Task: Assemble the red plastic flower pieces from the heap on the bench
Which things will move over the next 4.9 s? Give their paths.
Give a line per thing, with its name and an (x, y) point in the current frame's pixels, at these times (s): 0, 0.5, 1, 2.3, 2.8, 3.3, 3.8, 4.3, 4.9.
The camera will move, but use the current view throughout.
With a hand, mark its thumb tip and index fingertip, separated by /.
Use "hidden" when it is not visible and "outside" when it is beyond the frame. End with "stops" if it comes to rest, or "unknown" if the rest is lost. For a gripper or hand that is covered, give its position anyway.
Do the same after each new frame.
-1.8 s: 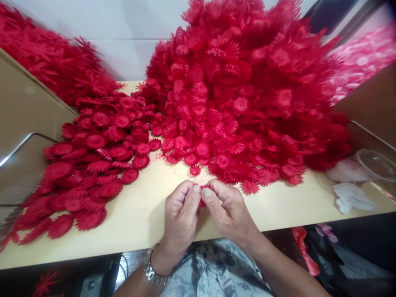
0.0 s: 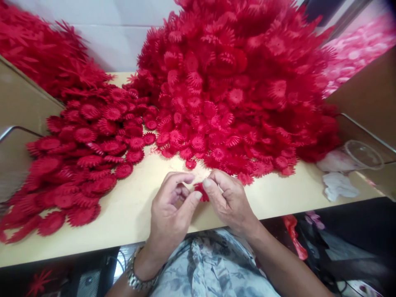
stack of red flower pieces: (201, 191) (201, 190) (203, 198) (193, 201) (191, 196) (194, 198) (186, 178) (189, 178) (187, 199)
left hand: (202, 192)/(198, 182) (195, 190)/(199, 194) (202, 193)/(201, 190) (186, 186)/(185, 207) (192, 196)/(196, 203) (190, 196)/(189, 199) (184, 182)/(181, 182) (193, 180)/(195, 177) (185, 178)/(187, 199)
right hand: (204, 180)/(210, 195) (203, 195)/(203, 196) (209, 194)/(204, 200) (198, 198)/(201, 195) (199, 195)/(197, 197) (230, 168)/(226, 168) (228, 113)/(217, 105) (196, 175)/(198, 185) (192, 188)/(194, 188)

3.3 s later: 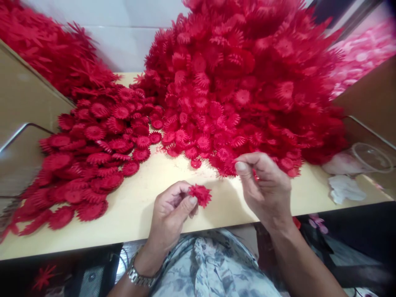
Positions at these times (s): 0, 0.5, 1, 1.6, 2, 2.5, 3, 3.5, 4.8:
stack of red flower pieces: (200, 196) (193, 176) (197, 176) (195, 196) (195, 193) (191, 182) (205, 182) (204, 187) (182, 182)
left hand: (197, 194)/(195, 197) (191, 179)/(188, 180) (200, 178)/(202, 175) (193, 175)/(193, 197) (193, 188)/(190, 197) (192, 186)/(193, 176) (200, 181)/(198, 183) (213, 190)/(211, 188) (184, 180)/(182, 184)
right hand: (236, 167)/(232, 167) (236, 113)/(225, 104) (203, 173)/(205, 183) (200, 185)/(201, 186) (218, 167)/(216, 174) (203, 176)/(205, 185) (207, 181)/(206, 187) (211, 182)/(221, 194) (196, 147)/(190, 138)

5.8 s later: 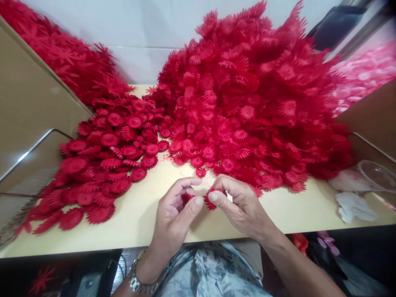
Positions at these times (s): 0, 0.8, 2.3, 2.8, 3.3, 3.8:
round stack of red flower pieces: hidden hidden hidden hidden (273, 190) (301, 195)
left hand: (203, 197)/(203, 187) (182, 158)/(179, 164) unknown
right hand: (209, 192)/(215, 205) (217, 149)/(211, 152) (290, 188)/(275, 183) (391, 183)/outside (375, 174)/(370, 176) (304, 217)/(295, 197)

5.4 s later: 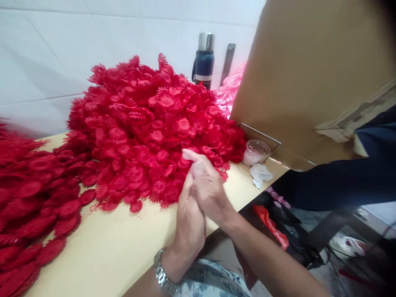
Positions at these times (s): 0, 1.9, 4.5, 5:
left hand: (192, 175)/(199, 166) (30, 253)/(99, 178) (19, 244)/(34, 225) outside
right hand: (202, 162)/(187, 153) (126, 236)/(122, 190) unknown

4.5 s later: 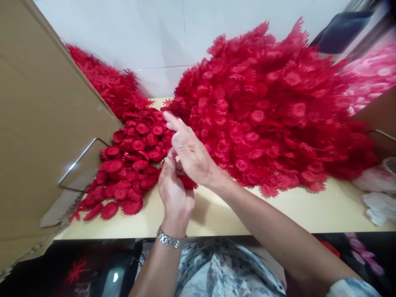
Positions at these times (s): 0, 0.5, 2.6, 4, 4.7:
round stack of red flower pieces: (187, 181) hidden hidden (186, 189) (214, 191)
left hand: (169, 155)/(175, 148) (152, 173)/(161, 145) (155, 164)/(176, 151) (190, 184)/(188, 178) (213, 184)/(216, 184)

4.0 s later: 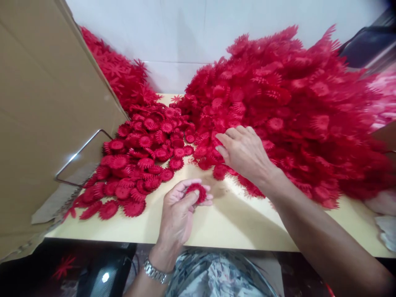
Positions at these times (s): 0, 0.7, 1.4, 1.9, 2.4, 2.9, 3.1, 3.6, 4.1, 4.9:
round stack of red flower pieces: (197, 194) (228, 199) (223, 194) (212, 191) (223, 195) (217, 194) (216, 192) (226, 196) (216, 192) (222, 196)
left hand: (203, 189)/(199, 181) (227, 191)/(229, 191) (226, 191)/(225, 182) (211, 187)/(211, 178) (228, 195)/(226, 182) (216, 189)/(215, 181) (216, 189)/(217, 181) (227, 194)/(225, 183) (212, 189)/(214, 184) (218, 191)/(217, 184)
right hand: (220, 147)/(221, 146) (225, 203)/(227, 201) (231, 187)/(231, 195) (238, 147)/(233, 143) (226, 192)/(228, 196) (249, 147)/(245, 154) (248, 145)/(244, 146) (228, 192)/(229, 198) (251, 144)/(248, 147) (234, 183)/(234, 191)

